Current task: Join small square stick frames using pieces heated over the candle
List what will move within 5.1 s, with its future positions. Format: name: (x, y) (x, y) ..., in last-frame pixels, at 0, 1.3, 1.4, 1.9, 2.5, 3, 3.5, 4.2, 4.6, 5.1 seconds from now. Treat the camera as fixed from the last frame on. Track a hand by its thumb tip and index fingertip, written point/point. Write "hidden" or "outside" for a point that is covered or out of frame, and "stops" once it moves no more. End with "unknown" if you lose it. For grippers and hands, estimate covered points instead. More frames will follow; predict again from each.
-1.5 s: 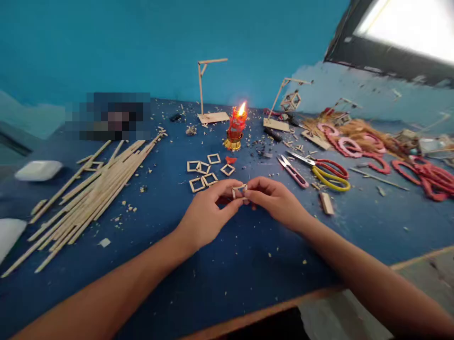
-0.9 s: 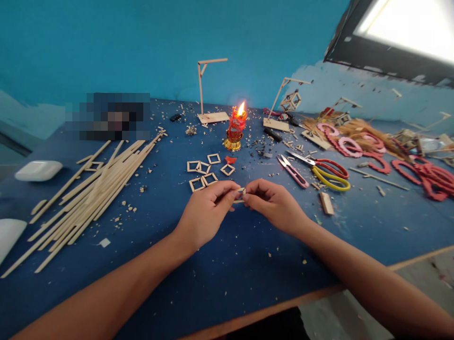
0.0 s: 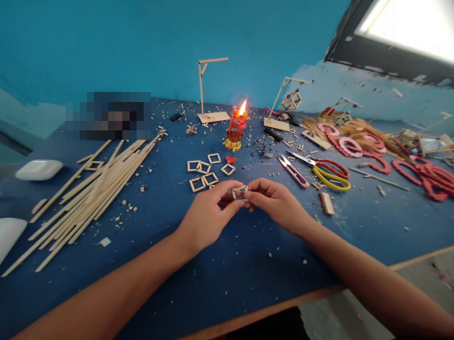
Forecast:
small square stick frame: (240, 194) (239, 193) (239, 194) (239, 194) (239, 192) (240, 193) (241, 193) (232, 178) stops
left hand: (243, 201)/(245, 187) (240, 201)/(245, 187) (240, 202)/(245, 187) (240, 201)/(247, 186) (242, 200)/(243, 183) (240, 201)/(245, 184) (241, 202)/(246, 185) (234, 184)/(233, 175) (226, 177)/(232, 182) (225, 175)/(231, 179)
right hand: (245, 194)/(245, 196) (244, 195)/(245, 198) (244, 195)/(246, 198) (245, 194)/(246, 198) (244, 193)/(245, 197) (245, 193)/(246, 198) (245, 194)/(246, 199) (249, 187)/(246, 191) (247, 190)/(246, 193) (260, 175)/(263, 183)

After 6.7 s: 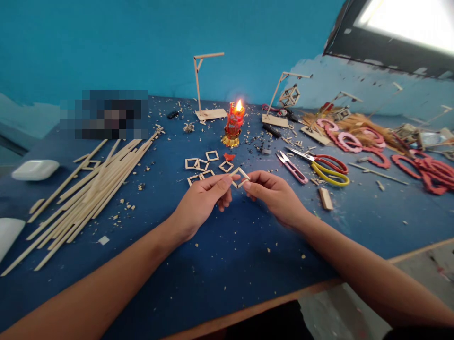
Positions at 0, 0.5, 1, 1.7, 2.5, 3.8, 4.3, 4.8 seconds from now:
small square stick frame: (240, 178) (242, 178) (241, 181) (241, 185) (240, 185) (240, 182) (239, 183) (241, 189)
left hand: (233, 178)/(242, 179) (231, 188)/(237, 180) (234, 184)/(235, 180) (235, 187)/(235, 178) (236, 188)/(236, 180) (233, 180)/(235, 184) (236, 183)/(239, 183) (239, 188)/(237, 185)
right hand: (244, 185)/(244, 186) (246, 182)/(248, 185) (245, 187)/(247, 185) (251, 180)/(245, 181) (253, 181)/(246, 181) (245, 189)/(246, 189) (244, 190)/(245, 191) (272, 152)/(270, 149)

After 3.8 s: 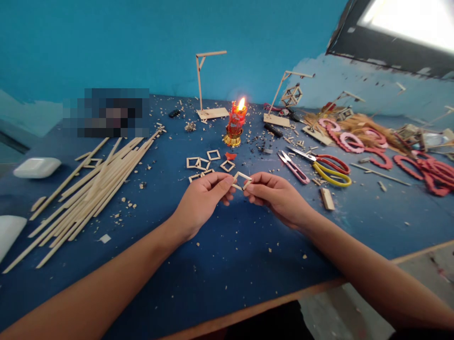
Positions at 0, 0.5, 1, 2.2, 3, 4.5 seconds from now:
small square stick frame: (242, 181) (241, 183) (243, 189) (242, 192) (242, 194) hidden
short glue stick with blackened tip: (266, 151) (266, 151) (269, 149) (269, 102) (251, 99) (246, 101)
left hand: (235, 179)/(237, 183) (238, 182)/(241, 182) (241, 188)/(239, 184) stops
right hand: (247, 188)/(248, 188) (245, 190)/(247, 190) (274, 151)/(272, 149) (274, 97)/(270, 102) (258, 99)/(257, 98) (254, 99)/(254, 100)

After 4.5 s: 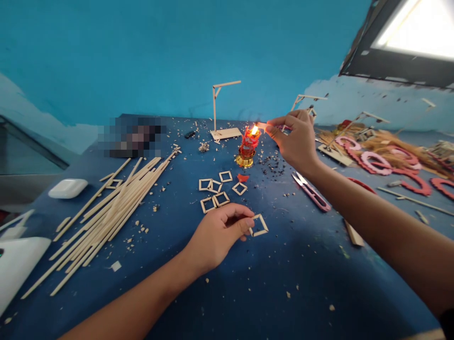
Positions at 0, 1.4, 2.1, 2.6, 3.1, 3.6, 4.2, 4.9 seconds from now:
short glue stick with blackened tip: (262, 126) (285, 212) (279, 224) (281, 225) (282, 225) (280, 227) (277, 234) (274, 235)
right hand: (270, 124)/(270, 124) (291, 212)/(289, 208) (286, 226)/(284, 223) (288, 227)/(285, 226) (288, 227)/(286, 227) (287, 228)/(285, 227) (287, 238)/(281, 237) (283, 240)/(273, 238)

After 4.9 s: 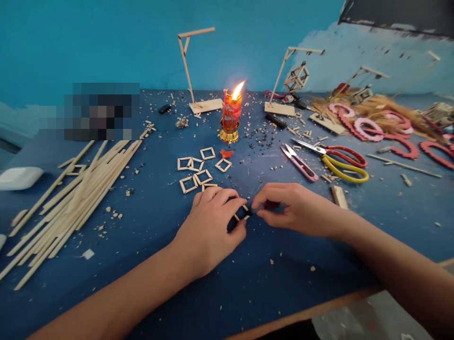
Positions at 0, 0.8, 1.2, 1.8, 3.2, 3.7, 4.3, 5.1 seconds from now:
small square stick frame: (241, 212) (242, 213) (242, 213) (242, 213) (242, 212) (240, 211) (227, 173) (209, 94)
short glue stick with blackened tip: (253, 210) (254, 210) (255, 210) (257, 207) (257, 205) (265, 193) (265, 133) (258, 74)
left hand: (241, 219)/(247, 206) (242, 219)/(247, 208) (243, 219)/(248, 207) (243, 219)/(248, 205) (242, 219)/(247, 205) (244, 219)/(246, 203) (237, 184)/(231, 161) (219, 102)/(210, 86)
right hand: (264, 214)/(254, 213) (259, 211)/(253, 212) (256, 207)/(258, 212) (259, 203)/(263, 207) (258, 202)/(266, 205) (266, 187)/(270, 191) (274, 127)/(271, 132) (263, 67)/(265, 74)

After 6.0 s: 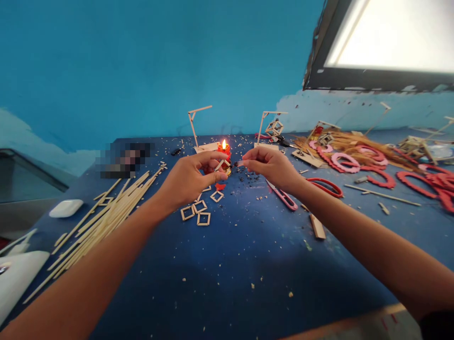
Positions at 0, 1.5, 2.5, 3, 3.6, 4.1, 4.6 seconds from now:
small square stick frame: (223, 168) (230, 176) (234, 179) (233, 179) (232, 178) (229, 176) (223, 172)
short glue stick with blackened tip: (239, 163) (247, 173) (247, 176) (247, 177) (247, 176) (251, 175) (278, 127)
left hand: (227, 175)/(228, 160) (235, 184)/(233, 167) (239, 187)/(238, 172) (239, 187)/(239, 173) (238, 187)/(237, 172) (234, 185)/(234, 170) (227, 178)/(225, 165)
right hand: (244, 163)/(244, 163) (253, 172)/(253, 172) (253, 173)/(254, 175) (251, 172)/(254, 176) (251, 171)/(255, 176) (253, 169)/(257, 174) (286, 121)/(289, 126)

